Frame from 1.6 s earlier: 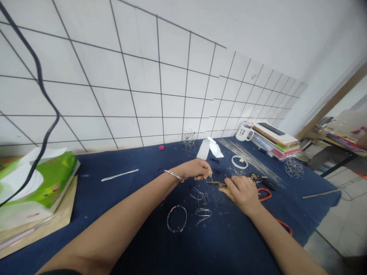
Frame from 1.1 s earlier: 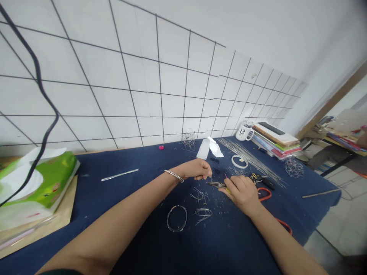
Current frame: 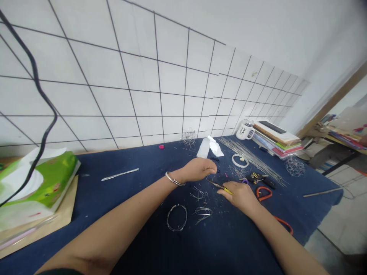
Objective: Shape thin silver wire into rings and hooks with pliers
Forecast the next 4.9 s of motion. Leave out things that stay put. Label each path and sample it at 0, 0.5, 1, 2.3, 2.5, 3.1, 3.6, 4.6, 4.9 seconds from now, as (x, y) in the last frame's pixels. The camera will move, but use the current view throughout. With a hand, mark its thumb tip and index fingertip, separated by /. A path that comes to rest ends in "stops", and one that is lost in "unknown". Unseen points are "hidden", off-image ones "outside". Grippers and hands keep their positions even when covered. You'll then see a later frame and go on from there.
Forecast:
bent silver wire piece: hidden hidden hidden (200, 198) (200, 198) (201, 186) (204, 189) (203, 187) (201, 186)
left hand: (216, 171)/(216, 174) (216, 176)/(218, 178) (205, 168)/(204, 171) (201, 195)/(202, 192) (199, 197)/(201, 196) (200, 185)/(202, 183) (201, 184)/(202, 183) (202, 180)/(204, 183) (200, 180)/(204, 183)
right hand: (221, 193)/(225, 190) (221, 193)/(227, 201) (223, 189)/(225, 187) (228, 191)/(228, 185) (227, 191)/(228, 185) (227, 195)/(228, 188) (226, 195)/(227, 188) (227, 192)/(227, 182) (224, 194)/(223, 183)

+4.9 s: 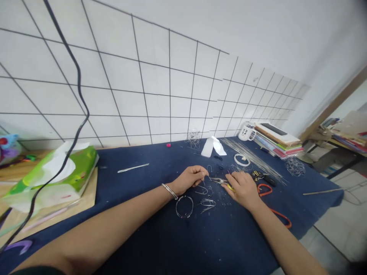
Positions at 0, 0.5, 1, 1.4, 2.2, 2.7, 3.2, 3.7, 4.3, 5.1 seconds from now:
yellow-handled pliers: (222, 182) (222, 181) (222, 184) (222, 186) (222, 187) (220, 188) (219, 192) (221, 184) (218, 189) (217, 190)
bent silver wire piece: (206, 178) (205, 179) (204, 182) (205, 183) (205, 184) (204, 184) (207, 186) (201, 180) (204, 185) (204, 186)
left hand: (206, 173)/(208, 176) (203, 173)/(206, 176) (205, 177)/(207, 180) (205, 179)/(206, 182) (204, 180)/(205, 183) (204, 178)/(205, 182) (200, 182)/(204, 186) (202, 174)/(203, 179) (205, 180)/(207, 183) (206, 181)/(206, 185)
right hand: (227, 186)/(226, 177) (227, 187)/(226, 177) (226, 189)/(226, 179) (225, 190)/(226, 180) (226, 190)/(226, 181) (224, 192)/(225, 185) (221, 196)/(223, 190) (222, 190)/(225, 181) (221, 195)/(223, 185) (222, 195)/(222, 186)

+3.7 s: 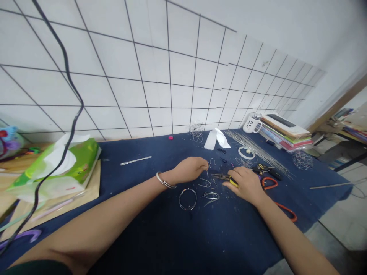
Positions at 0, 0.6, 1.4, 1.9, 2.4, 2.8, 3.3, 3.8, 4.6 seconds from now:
yellow-handled pliers: (226, 178) (222, 183) (221, 184) (221, 185) (222, 185) (222, 186) (227, 178) (231, 175) (233, 176)
bent silver wire piece: (205, 173) (208, 179) (208, 180) (209, 180) (212, 178) (212, 179) (206, 165) stops
bent silver wire piece: (205, 183) (205, 183) (205, 183) (205, 183) (205, 183) (205, 183) (205, 183) (205, 183) (213, 188)
left hand: (205, 168)/(207, 173) (209, 174)/(210, 176) (209, 175)/(210, 178) (210, 174)/(211, 178) (210, 170)/(213, 173) (210, 174)/(214, 176) (203, 162)/(205, 162) (209, 176)/(209, 177) (213, 184)/(216, 184)
right hand: (227, 184)/(230, 175) (226, 189)/(227, 179) (226, 189)/(227, 180) (226, 190)/(227, 181) (224, 192)/(226, 185) (223, 192)/(226, 187) (229, 184)/(230, 177) (233, 180)/(235, 174) (234, 181)/(235, 175)

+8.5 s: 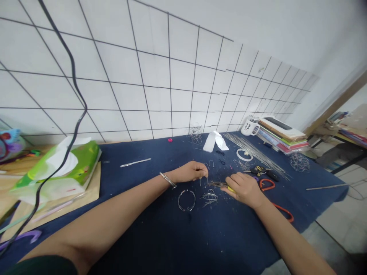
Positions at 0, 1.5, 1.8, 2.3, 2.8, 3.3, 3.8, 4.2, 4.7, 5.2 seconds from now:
yellow-handled pliers: (223, 185) (220, 185) (219, 186) (219, 187) (220, 188) (219, 189) (221, 185) (229, 178) (232, 176) (235, 178)
bent silver wire piece: (205, 180) (207, 181) (207, 182) (208, 183) (209, 181) (210, 181) (208, 177) (203, 168) (204, 169) (206, 171)
left hand: (208, 174)/(207, 178) (209, 177)/(209, 180) (210, 178)/(210, 181) (211, 179)/(210, 183) (210, 176)/(209, 181) (210, 175)/(213, 177) (208, 171)/(210, 173) (202, 165)/(203, 164) (211, 182)/(210, 180) (212, 187)/(210, 185)
right hand: (227, 189)/(227, 182) (224, 191)/(225, 181) (224, 191)/(225, 182) (224, 192)/(225, 182) (223, 194)/(224, 185) (221, 194)/(224, 188) (222, 190)/(224, 182) (230, 182)/(232, 176) (234, 181)/(236, 175) (236, 182)/(239, 178)

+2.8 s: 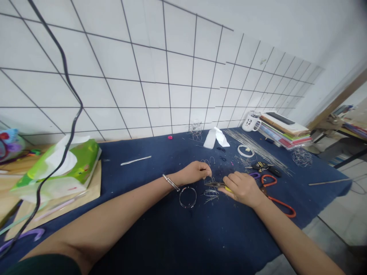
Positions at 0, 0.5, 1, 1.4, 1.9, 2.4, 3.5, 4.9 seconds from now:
yellow-handled pliers: (221, 185) (220, 185) (222, 181) (230, 174) (234, 172) (236, 175) (235, 175) (231, 175)
bent silver wire piece: (210, 178) (211, 178) (208, 174) (203, 165) (205, 166) (206, 167) (206, 167) hidden
bent silver wire piece: hidden hidden hidden hidden hidden hidden (214, 184) (211, 175)
left hand: (211, 173)/(210, 178) (211, 172)/(214, 174) (209, 168)/(211, 170) (203, 162)/(204, 161) (212, 178)/(211, 177) (213, 183)/(211, 182) (214, 182)/(212, 181) (211, 169)/(210, 174)
right hand: (224, 190)/(225, 181) (222, 190)/(226, 185) (224, 187)/(225, 179) (232, 179)/(234, 172) (235, 177)/(237, 171) (237, 178)/(240, 174) (236, 179)/(238, 175) (232, 180)/(234, 173)

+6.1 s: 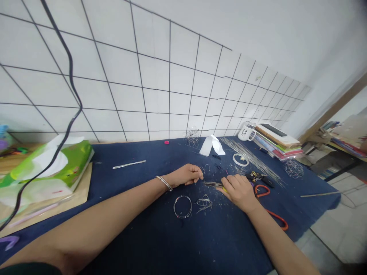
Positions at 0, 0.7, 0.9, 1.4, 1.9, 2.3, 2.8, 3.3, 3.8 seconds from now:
right hand: (222, 190)/(223, 181) (220, 194)/(222, 186) (219, 195)/(222, 189) (219, 194)/(221, 191) (222, 186)/(225, 177) (217, 193)/(219, 183) stops

